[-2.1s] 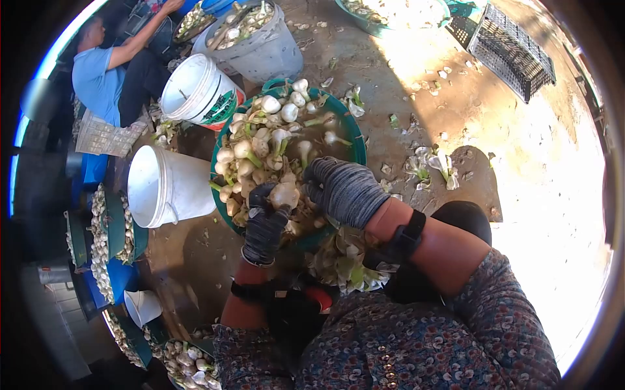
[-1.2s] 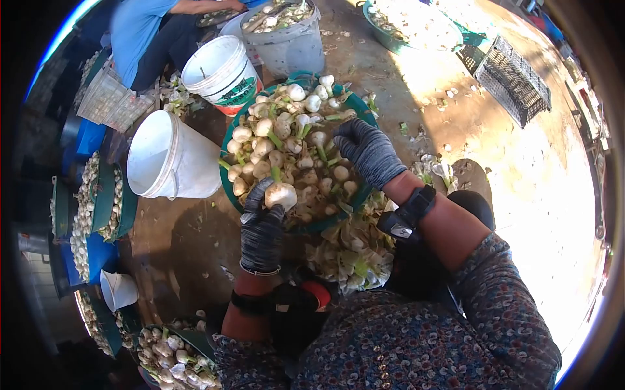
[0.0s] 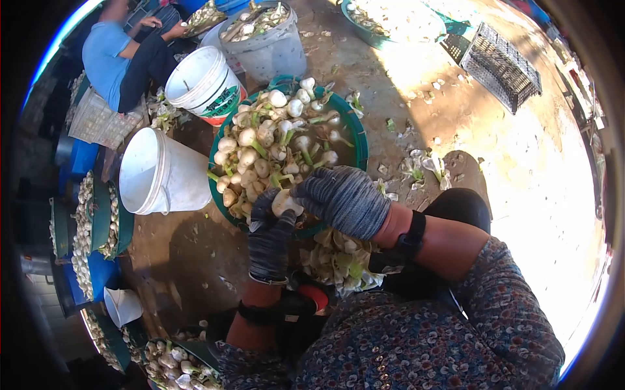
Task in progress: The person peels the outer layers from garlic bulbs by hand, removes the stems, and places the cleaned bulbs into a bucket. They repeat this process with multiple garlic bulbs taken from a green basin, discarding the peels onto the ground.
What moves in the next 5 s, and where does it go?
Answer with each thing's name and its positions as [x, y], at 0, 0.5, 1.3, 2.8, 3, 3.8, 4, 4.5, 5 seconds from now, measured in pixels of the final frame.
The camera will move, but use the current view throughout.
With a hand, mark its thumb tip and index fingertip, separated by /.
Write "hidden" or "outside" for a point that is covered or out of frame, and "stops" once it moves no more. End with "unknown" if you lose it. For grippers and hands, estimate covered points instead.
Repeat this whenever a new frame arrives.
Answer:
garlic bulb with green stem: [285, 204] [282, 205] [304, 218] [298, 216] [280, 210] [308, 207] [312, 206] [313, 201] [299, 198]
left hand: [290, 212]/[278, 190] [277, 214]/[273, 187] [310, 229]/[296, 198] [296, 219]/[296, 200] [276, 206]/[277, 197] [290, 197]/[284, 198] [255, 193]/[252, 194] [301, 209]/[295, 203] [297, 235]/[290, 214]
right hand: [308, 204]/[303, 193] [338, 137]/[342, 133] [314, 202]/[318, 197] [342, 184]/[349, 177] [338, 211]/[349, 205] [322, 223]/[330, 211] [330, 222]/[336, 210] [332, 220]/[337, 211] [316, 218]/[323, 202]

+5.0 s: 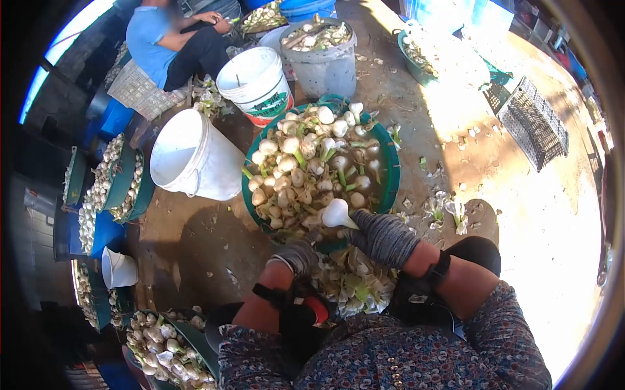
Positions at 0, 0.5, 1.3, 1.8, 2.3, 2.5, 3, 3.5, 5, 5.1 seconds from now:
garlic bulb with green stem: [336, 214] [292, 163] hidden hidden hidden hidden hidden hidden hidden hidden
garlic bulb with green stem: hidden hidden [374, 184] [340, 194] [331, 212] [321, 213] [327, 217] [345, 226] [316, 224] [310, 214]
left hand: [320, 247]/[317, 227] [273, 143]/[297, 145] [377, 188]/[368, 181] [342, 203]/[334, 181] [330, 221]/[326, 196] [312, 218]/[319, 196] [330, 226]/[332, 204] [351, 240]/[345, 206] [307, 229]/[318, 212] [299, 211]/[314, 203]
right hand: [347, 235]/[356, 222] [354, 223]/[363, 202] [378, 240]/[376, 232] [371, 187]/[376, 185] [361, 199]/[364, 195] [379, 185]/[383, 183] [347, 227]/[347, 215] [354, 219]/[356, 213] [375, 226]/[382, 213] [369, 245]/[374, 229]

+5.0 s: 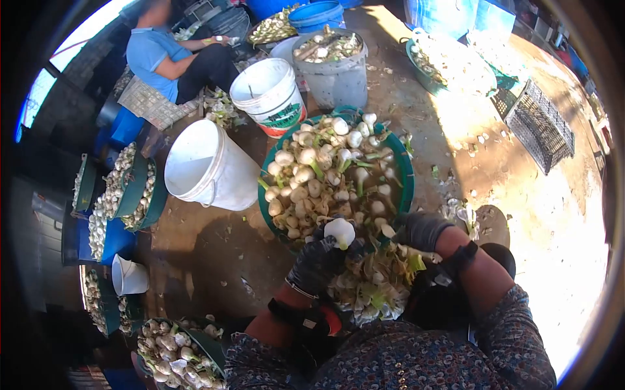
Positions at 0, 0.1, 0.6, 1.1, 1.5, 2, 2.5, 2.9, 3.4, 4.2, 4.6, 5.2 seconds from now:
large garlic bulb with stem: hidden hidden hidden [389, 192] [380, 189] [346, 222] [354, 220] [351, 227] [362, 238] [361, 237] [356, 232] [347, 239]
small knife: hidden hidden hidden hidden [363, 178] [331, 216] [338, 215] [347, 216] [359, 218] [345, 225] [339, 229] [349, 230]
left hand: [331, 238]/[340, 222] [321, 221]/[335, 213] [355, 130]/[357, 136] [396, 193]/[382, 188] [384, 208]/[369, 173] [351, 226]/[343, 210] [355, 230]/[347, 207] [347, 234]/[350, 208] [365, 247]/[368, 223] [369, 248]/[359, 218] [357, 248]/[347, 217] [348, 228]/[356, 229]
right hand: [394, 235]/[399, 222] [388, 253]/[392, 238] [388, 260]/[383, 254] [405, 227]/[405, 214] [379, 205]/[382, 177] [371, 226]/[373, 203] [376, 208]/[378, 204] [397, 199]/[397, 190] [381, 235]/[379, 228] [369, 224]/[374, 220] [376, 208]/[383, 208] [381, 231]/[377, 212]

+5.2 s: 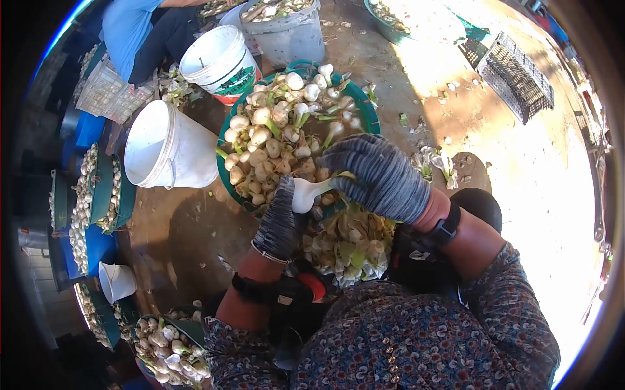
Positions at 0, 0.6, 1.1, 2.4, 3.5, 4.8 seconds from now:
large garlic bulb with stem: [304, 195] [330, 203] [271, 186] [326, 160] [314, 185] hidden
left hand: [304, 183]/[316, 184] [339, 221]/[324, 179] [290, 189]/[265, 165] [308, 183]/[312, 183] [338, 232]/[346, 212] [352, 162]/[344, 154]
right hand: [339, 180]/[332, 160] [338, 178]/[339, 174] [332, 222]/[333, 200] [350, 136]/[344, 147] [338, 156]/[332, 163] [347, 199]/[339, 190]

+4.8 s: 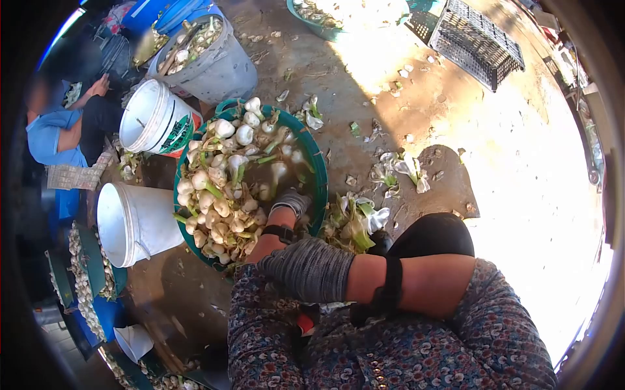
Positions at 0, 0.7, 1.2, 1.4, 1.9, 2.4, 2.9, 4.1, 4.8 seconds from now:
round garlic bulb with stem: hidden [237, 227] [233, 268] [231, 275] [230, 282] [248, 289] [246, 277] [243, 284] [245, 288]
left hand: [306, 195]/[297, 188] [237, 239]/[223, 213] [245, 275]/[218, 257] [236, 287]/[214, 263] [231, 297]/[227, 260] [260, 304]/[238, 270] [256, 292]/[237, 261] [261, 291]/[238, 262] [240, 300]/[239, 269]
right hand: [283, 280]/[274, 272] [260, 226]/[262, 217] [243, 263]/[250, 254] [249, 250]/[255, 247] [251, 281]/[241, 271] [255, 276]/[259, 266] [253, 271]/[261, 266] [244, 268]/[249, 249] [287, 249]/[289, 231]

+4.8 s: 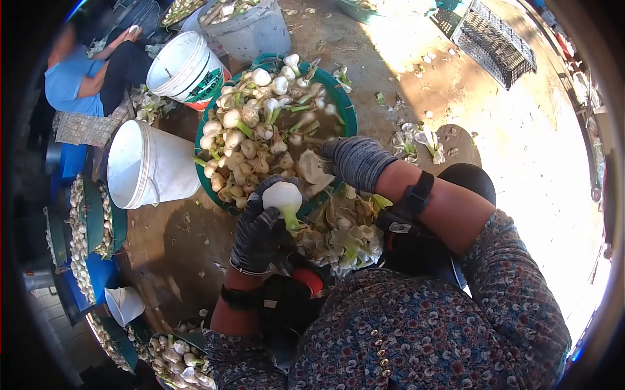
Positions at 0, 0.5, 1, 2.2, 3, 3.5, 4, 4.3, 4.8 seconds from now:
round garlic bulb with stem: [282, 199] [277, 194] [114, 159] hidden hidden hidden hidden hidden hidden
white garlic bulb: hidden hidden hidden [275, 165] [273, 181] [265, 181] [278, 183] [284, 184] [279, 182]
left hand: [277, 208]/[277, 181] [278, 189]/[280, 179] [129, 163]/[146, 149] [265, 167]/[262, 151] [267, 192]/[257, 169] [270, 193]/[253, 172] [279, 193]/[268, 172] [280, 193]/[274, 172] [281, 189]/[273, 171]
right hand: [326, 170]/[328, 156] [277, 196]/[284, 171] [319, 235]/[316, 227] [314, 149]/[310, 133] [295, 148]/[300, 146] [285, 178]/[285, 168] [302, 177]/[301, 170] [296, 171]/[297, 167] [297, 175]/[298, 164]

